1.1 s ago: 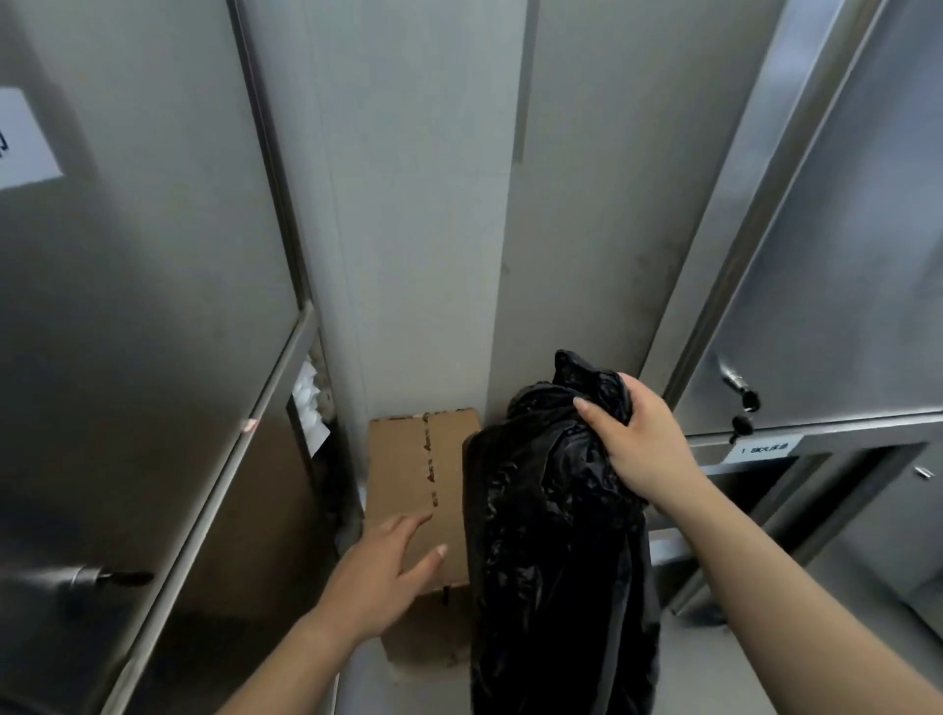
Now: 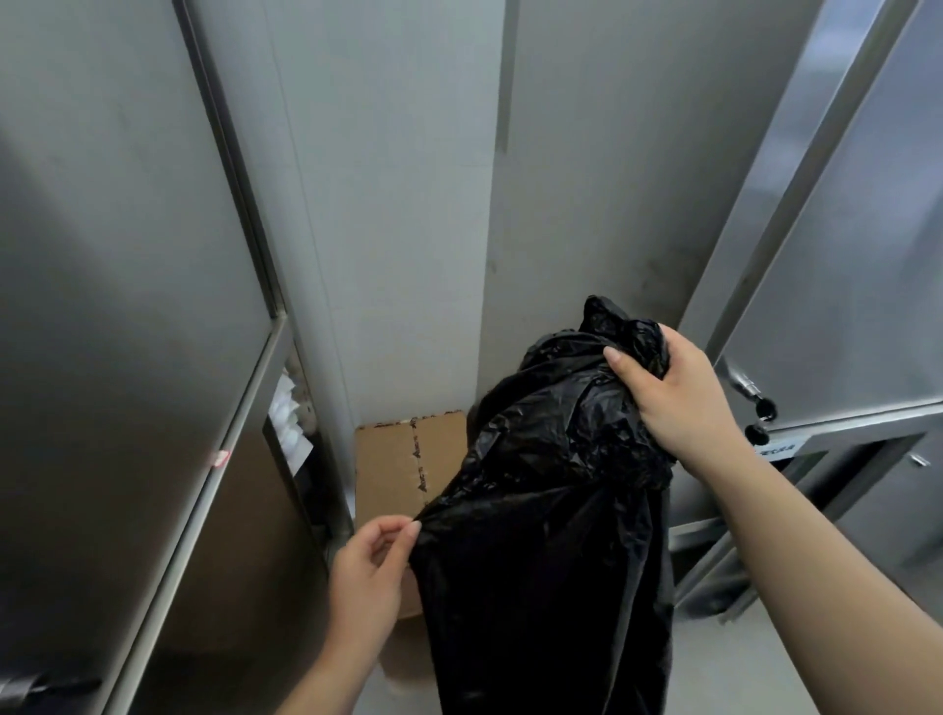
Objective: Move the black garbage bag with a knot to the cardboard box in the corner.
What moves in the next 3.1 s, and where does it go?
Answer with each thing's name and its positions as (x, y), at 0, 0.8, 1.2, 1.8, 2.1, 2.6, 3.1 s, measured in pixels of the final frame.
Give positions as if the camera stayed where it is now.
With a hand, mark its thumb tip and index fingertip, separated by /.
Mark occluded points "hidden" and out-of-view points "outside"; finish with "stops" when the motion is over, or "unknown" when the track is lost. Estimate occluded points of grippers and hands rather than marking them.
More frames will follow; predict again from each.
black knotted garbage bag: (548, 523) (479, 368) (434, 303) (397, 176) (387, 112) (390, 250) (398, 313)
left hand: (415, 528)/(422, 530) (379, 194)/(386, 210) (379, 111)/(385, 125) outside outside (350, 165)/(354, 176) (351, 248)/(354, 253)
right hand: (606, 343)/(608, 344) (555, 190)/(559, 177) (505, 146)/(528, 107) (420, 55)/(442, 8) outside (399, 175)/(411, 148) (412, 249)/(421, 224)

